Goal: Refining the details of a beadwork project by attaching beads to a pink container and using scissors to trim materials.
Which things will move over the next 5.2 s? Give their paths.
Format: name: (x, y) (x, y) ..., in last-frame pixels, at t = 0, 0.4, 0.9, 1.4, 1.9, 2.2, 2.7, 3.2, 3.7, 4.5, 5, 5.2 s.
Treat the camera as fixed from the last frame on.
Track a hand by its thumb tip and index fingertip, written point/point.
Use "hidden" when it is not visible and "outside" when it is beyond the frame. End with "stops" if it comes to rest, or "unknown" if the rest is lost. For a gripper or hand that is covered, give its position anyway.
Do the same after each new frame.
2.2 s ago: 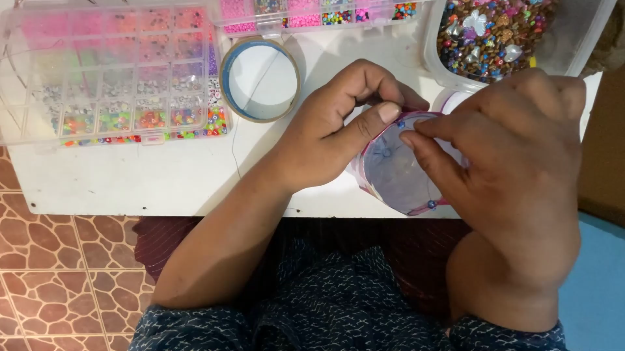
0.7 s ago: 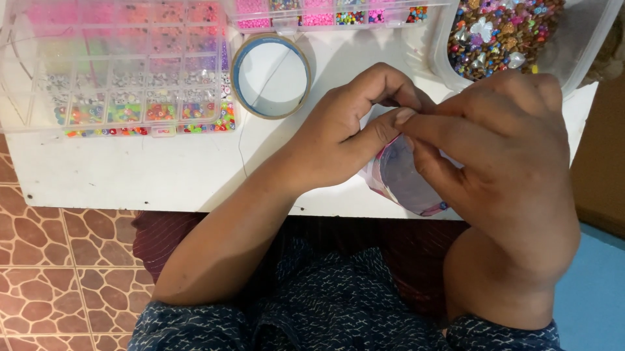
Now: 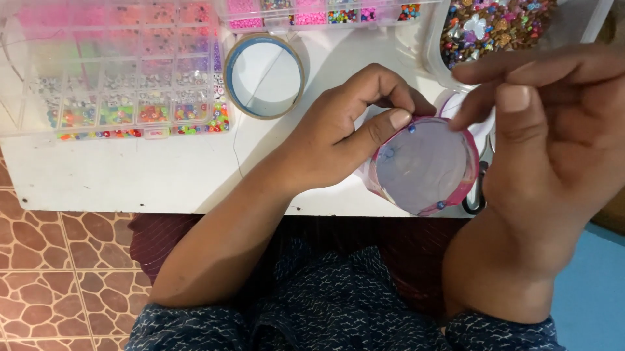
pink paper container with blue beads: (420, 166) (423, 165) (418, 175) (395, 185) (395, 191) (406, 183) (416, 171) (418, 173) (419, 180) (410, 171) (420, 170) (423, 162)
left hand: (405, 119)/(406, 109) (407, 128)/(409, 116) (407, 137)/(418, 126) (411, 158)/(416, 155) (413, 165)/(411, 160) (409, 163)/(414, 149) (391, 145)/(424, 123) (395, 149)/(421, 125) (408, 151)/(430, 142) (397, 127)/(403, 120) (399, 132)/(407, 129) (401, 137)/(411, 132)
right hand: (513, 84)/(536, 71) (527, 80)/(539, 63) (549, 78)/(558, 61) (541, 68)/(550, 60) (527, 98)/(550, 90) (534, 113)/(558, 89) (523, 135)/(555, 93) (556, 112)/(586, 77) (536, 115)/(558, 92) (436, 171)/(445, 142) (436, 158)/(433, 139) (440, 165)/(445, 148)

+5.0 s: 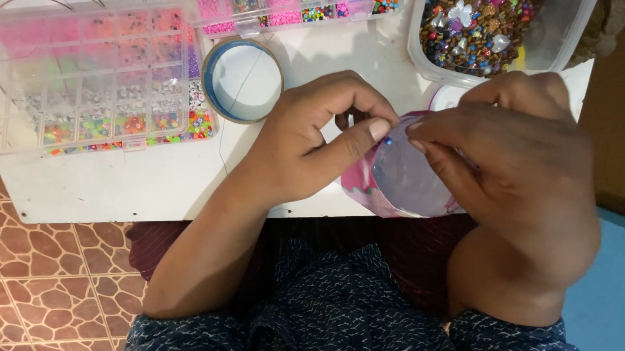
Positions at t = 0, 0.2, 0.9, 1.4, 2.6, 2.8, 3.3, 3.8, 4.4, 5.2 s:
pink paper container with blue beads: (402, 168) (405, 160) (422, 114) (420, 120) (400, 139) (401, 140) (397, 142) (388, 162) (390, 165) (406, 165)
left hand: (379, 130)/(387, 126) (380, 135)/(390, 130) (381, 119)/(389, 110) (395, 122)/(394, 114) (397, 134)/(396, 122) (393, 128)/(395, 119) (382, 125)/(388, 115) (383, 137)/(389, 135) (387, 150)/(389, 150) (385, 170)/(401, 158)
right hand: (424, 154)/(419, 135) (428, 161)/(429, 144) (423, 149)/(433, 149) (427, 150)/(438, 150) (421, 151)/(433, 137) (430, 147)/(431, 137) (436, 155)/(435, 136) (437, 161)/(449, 123) (432, 107)/(443, 99) (512, 118)/(516, 82)

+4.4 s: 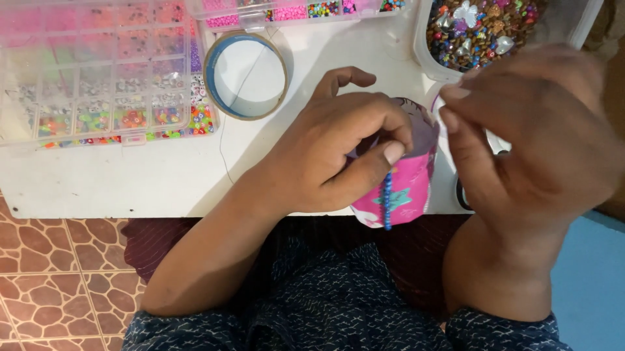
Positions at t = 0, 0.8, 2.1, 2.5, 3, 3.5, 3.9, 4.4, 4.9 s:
pink paper container with blue beads: (396, 164) (412, 164) (403, 148) (402, 148) (403, 149) (402, 146) (397, 154) (393, 161) (399, 159)
left hand: (393, 149)/(395, 149) (390, 169)/(407, 157) (391, 165)/(411, 134) (392, 164)/(402, 142) (395, 163)/(404, 143) (394, 161)/(407, 141) (406, 149)/(416, 116) (399, 156)/(396, 149) (408, 171)/(391, 166)
right hand: (438, 106)/(450, 98) (518, 118)/(524, 82) (448, 131)/(453, 122) (440, 129)/(445, 117) (441, 117)/(449, 107) (445, 108)/(455, 97) (436, 108)/(445, 103) (448, 108)/(446, 98) (533, 137)/(522, 150)

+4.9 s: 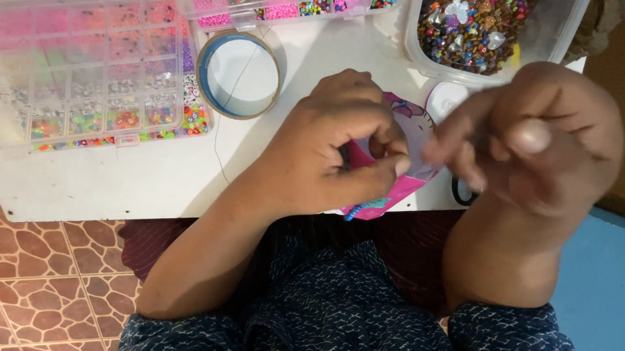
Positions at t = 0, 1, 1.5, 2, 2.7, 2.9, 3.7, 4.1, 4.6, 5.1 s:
pink paper container with blue beads: (393, 158) (391, 145) (375, 107) (374, 106) (390, 165) (389, 186) (395, 169) (399, 170) (398, 154) (397, 152)
left hand: (402, 170)/(385, 165) (372, 111)/(376, 106) (310, 57)/(322, 55) (312, 61)/(321, 60) (398, 155)/(388, 153) (404, 176)/(407, 162) (399, 178)/(391, 172) (398, 182)/(389, 179) (393, 170)/(387, 165) (377, 175)/(395, 160)
right hand: (527, 134)/(516, 147) (513, 88)/(518, 22) (399, 197)/(398, 150) (398, 191)/(405, 155) (448, 135)/(425, 93) (419, 157)/(390, 127) (428, 166)/(428, 155) (441, 137)/(446, 137) (440, 116)/(431, 113) (453, 78)/(454, 75)

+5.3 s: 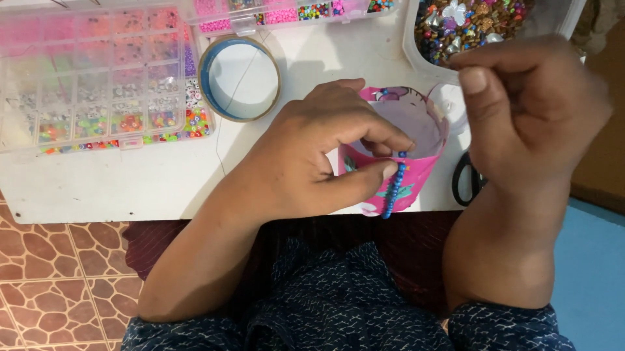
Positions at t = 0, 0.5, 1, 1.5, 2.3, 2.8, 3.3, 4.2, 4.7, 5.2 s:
pink paper container with blue beads: (394, 152) (397, 152) (394, 160) (396, 160) (393, 159) (399, 128) (394, 129) (388, 135) stops
left hand: (382, 178)/(396, 155) (394, 176)/(397, 153) (408, 192)/(404, 158) (416, 203)/(405, 158) (381, 165)/(383, 152) (377, 139)/(377, 143) (372, 148)/(369, 146) (377, 149)/(376, 143) (376, 153)/(379, 143) (373, 156)/(384, 146)
right hand: (471, 65)/(477, 63) (543, 95)/(531, 101) (528, 119)/(512, 111) (512, 130)/(531, 88) (492, 166)/(510, 117) (471, 171)/(465, 141) (465, 177)/(459, 159) (457, 189)/(449, 170) (453, 192)/(442, 176) (453, 175)/(446, 151)

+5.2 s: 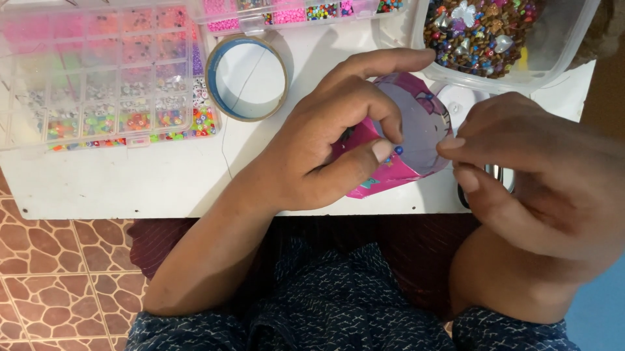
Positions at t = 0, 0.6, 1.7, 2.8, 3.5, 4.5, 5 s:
pink paper container with blue beads: (394, 136) (398, 136) (391, 145) (390, 140) (389, 137) (396, 115) (392, 116)
left hand: (379, 155)/(390, 146) (395, 156)/(399, 143) (381, 142)/(398, 125) (401, 167)/(397, 138) (395, 170)/(386, 156) (373, 156)/(376, 155) (349, 170)/(368, 141)
right hand: (460, 175)/(453, 150) (442, 176)/(447, 158) (435, 175)/(435, 159) (424, 175)/(425, 160) (415, 182)/(417, 162) (414, 168)/(418, 163) (416, 173)/(418, 167)

